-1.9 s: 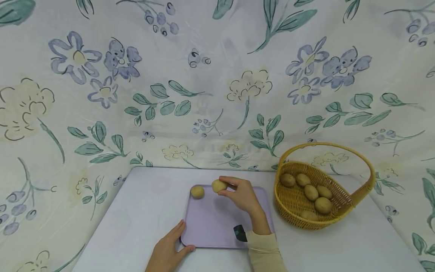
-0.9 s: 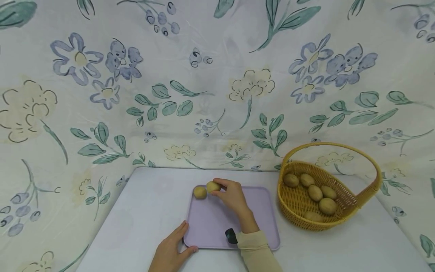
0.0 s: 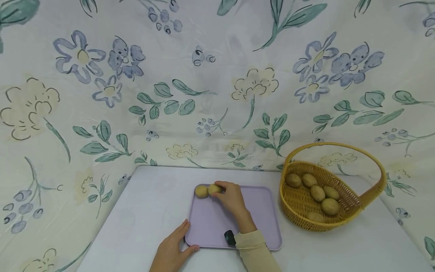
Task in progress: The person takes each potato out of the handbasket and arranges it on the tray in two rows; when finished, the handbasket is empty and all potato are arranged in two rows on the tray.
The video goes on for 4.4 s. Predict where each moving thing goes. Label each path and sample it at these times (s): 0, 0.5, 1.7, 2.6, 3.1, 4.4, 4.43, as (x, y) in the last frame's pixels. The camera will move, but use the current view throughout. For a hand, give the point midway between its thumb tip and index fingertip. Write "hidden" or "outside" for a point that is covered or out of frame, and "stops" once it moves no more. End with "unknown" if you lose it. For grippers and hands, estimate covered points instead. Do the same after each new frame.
right hand: (209, 189) (209, 189) (210, 186) (228, 181) (241, 176) (291, 183) (292, 183)

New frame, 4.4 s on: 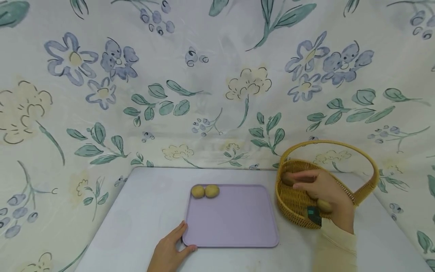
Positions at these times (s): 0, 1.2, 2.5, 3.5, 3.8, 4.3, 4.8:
oval yellow potato: hidden (306, 211) (309, 202) (308, 203) (307, 203) (307, 203) (304, 201)
right hand: (287, 181) (295, 203) (299, 195) (299, 196) (299, 198) (298, 199) (294, 200)

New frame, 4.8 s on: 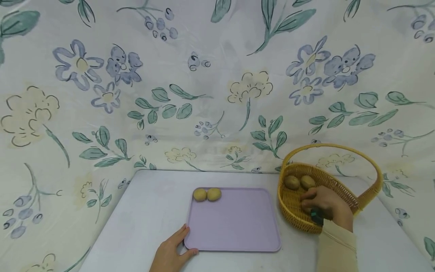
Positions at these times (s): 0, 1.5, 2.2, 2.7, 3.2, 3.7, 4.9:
oval yellow potato: (307, 205) (298, 194) (296, 195) (289, 193) (278, 189) (260, 188) (235, 185)
right hand: (297, 203) (289, 189) (288, 192) (282, 189) (270, 187) (252, 185) (228, 181)

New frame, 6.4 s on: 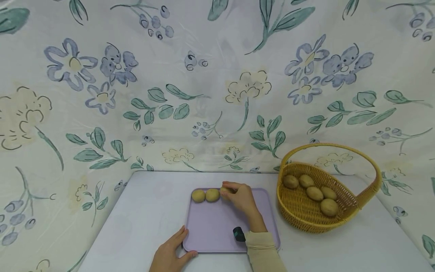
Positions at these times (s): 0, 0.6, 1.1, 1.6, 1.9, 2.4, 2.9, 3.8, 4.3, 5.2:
right hand: (217, 189) (217, 190) (217, 191) (217, 189) (219, 187) (225, 182) (239, 181) (277, 180) (300, 180) (310, 189)

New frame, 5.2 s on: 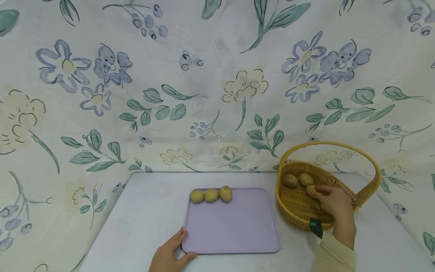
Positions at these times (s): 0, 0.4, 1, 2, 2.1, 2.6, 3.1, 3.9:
large round yellow potato: hidden (321, 204) (318, 202) (296, 206) stops
right hand: (309, 188) (309, 183) (318, 183) (298, 182) (298, 181) (298, 176) (290, 192) (286, 202)

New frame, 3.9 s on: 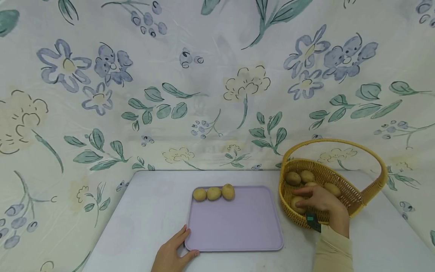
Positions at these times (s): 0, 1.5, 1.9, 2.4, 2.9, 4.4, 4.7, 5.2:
large round yellow potato: (298, 204) (298, 205) (297, 202) (297, 196) (294, 191) (271, 189) (266, 190) (254, 191)
right hand: (289, 200) (289, 204) (289, 199) (291, 191) (291, 186) (266, 185) (260, 185) (249, 187)

